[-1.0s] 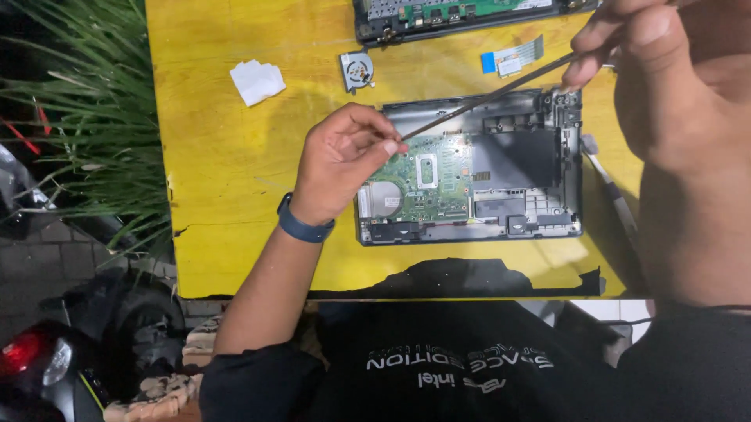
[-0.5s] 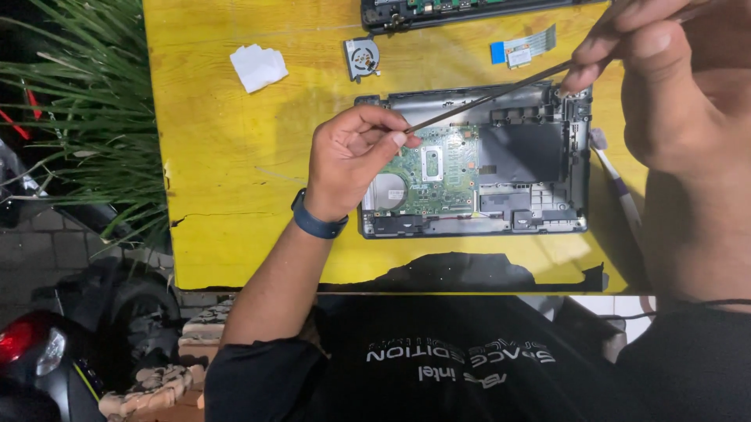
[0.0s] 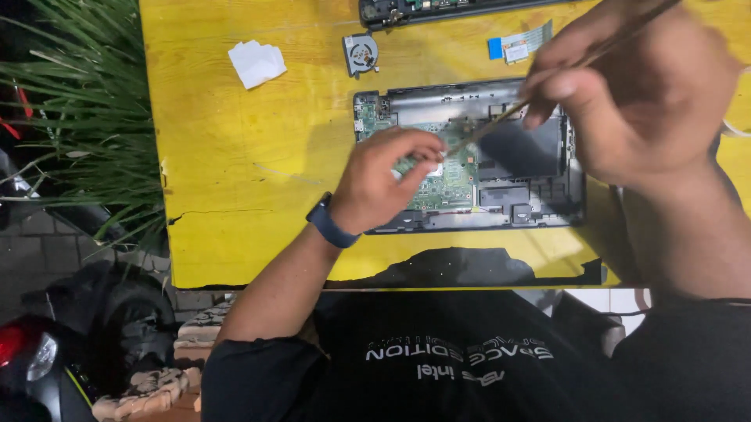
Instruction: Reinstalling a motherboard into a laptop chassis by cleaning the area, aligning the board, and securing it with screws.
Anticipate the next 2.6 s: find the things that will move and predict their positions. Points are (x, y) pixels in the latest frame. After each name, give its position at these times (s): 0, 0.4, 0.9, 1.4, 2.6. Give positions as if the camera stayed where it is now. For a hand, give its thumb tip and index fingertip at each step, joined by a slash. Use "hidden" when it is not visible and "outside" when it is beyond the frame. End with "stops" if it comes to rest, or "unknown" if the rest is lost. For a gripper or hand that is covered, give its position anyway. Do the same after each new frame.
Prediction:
long screwdriver with black and teal handle: (554, 81) (484, 86) (476, 90) (482, 95) (503, 138)
tiny metal screw: (444, 155) (441, 174) (438, 177) (439, 176) hidden
left hand: (438, 163)/(441, 150) (431, 174)/(433, 181) (428, 171)/(434, 178) (429, 170)/(437, 174) (442, 179)/(456, 168)
right hand: (546, 68)/(551, 54) (453, 118)/(460, 111) (446, 121)/(454, 112) (449, 130)/(451, 118) (454, 188)/(461, 167)

